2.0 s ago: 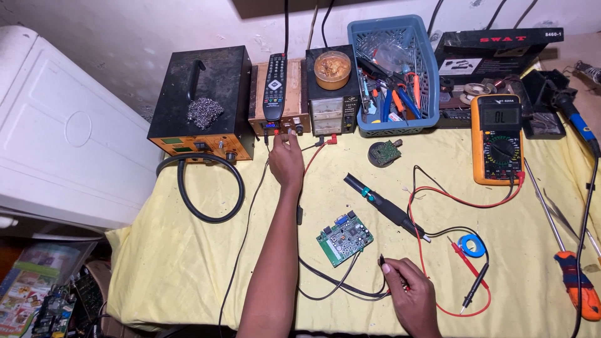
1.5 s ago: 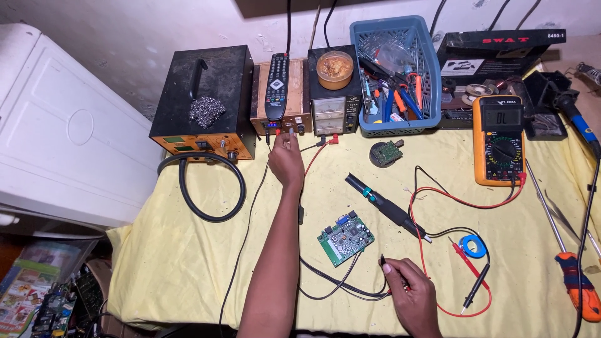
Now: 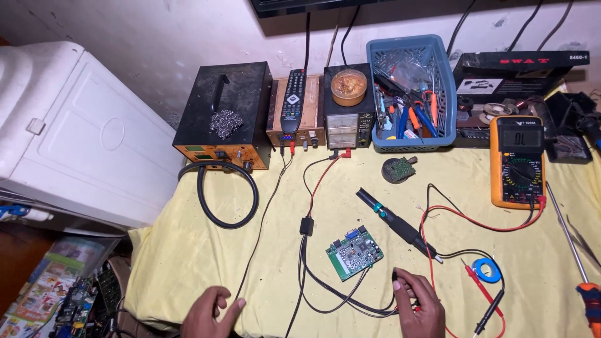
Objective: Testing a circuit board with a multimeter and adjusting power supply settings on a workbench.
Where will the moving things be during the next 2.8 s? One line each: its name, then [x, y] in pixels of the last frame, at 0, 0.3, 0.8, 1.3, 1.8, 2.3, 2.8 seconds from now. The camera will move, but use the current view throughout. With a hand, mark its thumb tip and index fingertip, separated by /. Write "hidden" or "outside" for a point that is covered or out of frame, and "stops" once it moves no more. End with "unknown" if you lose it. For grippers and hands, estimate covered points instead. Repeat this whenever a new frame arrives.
green circuit board: [354, 253] [354, 253] [354, 253] [349, 257] [386, 261] [380, 283] [365, 270]
black multi-lead power cable with clips: [304, 266] [302, 267] [303, 267] [304, 271] [295, 267] [280, 268] [280, 268]
left hand: [242, 301]/[229, 301] [239, 312]/[233, 306] [320, 320]/[317, 297] [346, 329]/[353, 299] [318, 337]/[322, 334] outside [229, 311]/[221, 309]
right hand: [397, 284]/[395, 272] [388, 288]/[391, 268] [379, 294]/[378, 280] [367, 268]/[340, 235] [393, 288]/[387, 232] [384, 305]/[386, 257] [367, 290]/[372, 249]

